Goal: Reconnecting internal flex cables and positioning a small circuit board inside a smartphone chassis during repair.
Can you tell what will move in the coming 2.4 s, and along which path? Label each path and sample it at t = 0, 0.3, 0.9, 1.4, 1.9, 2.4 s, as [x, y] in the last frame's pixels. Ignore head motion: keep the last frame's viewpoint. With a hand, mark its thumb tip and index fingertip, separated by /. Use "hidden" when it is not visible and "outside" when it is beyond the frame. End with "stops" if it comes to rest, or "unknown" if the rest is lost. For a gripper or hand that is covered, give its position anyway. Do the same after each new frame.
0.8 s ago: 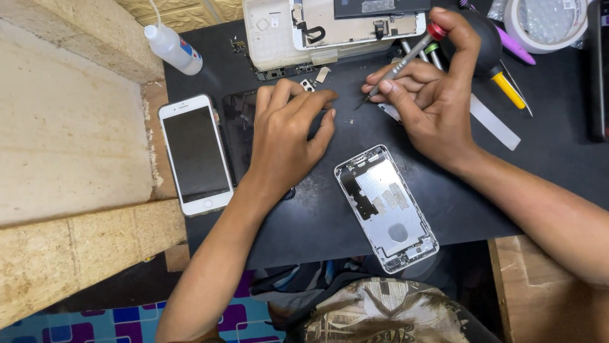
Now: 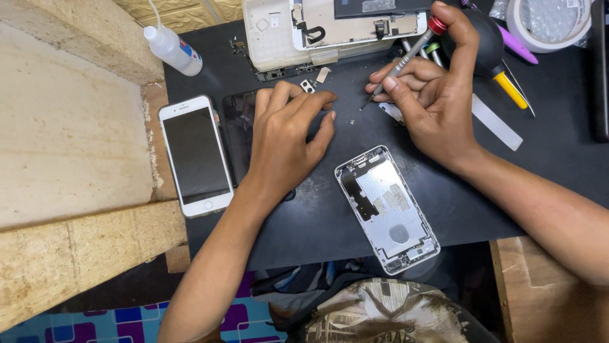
silver screwdriver with red cap: [406, 59] [408, 59] [409, 59] [431, 51] [456, 63] [462, 152]
left hand: [332, 112]/[333, 99] [332, 112]/[333, 100] [333, 114]/[333, 102] [352, 162]/[337, 151] [348, 160]/[339, 164] [337, 164]/[329, 171]
right hand: [386, 79]/[434, 12] [386, 78]/[438, 11] [387, 76]/[438, 10] [405, 66]/[467, 11] [435, 72]/outside [446, 157]/[485, 143]

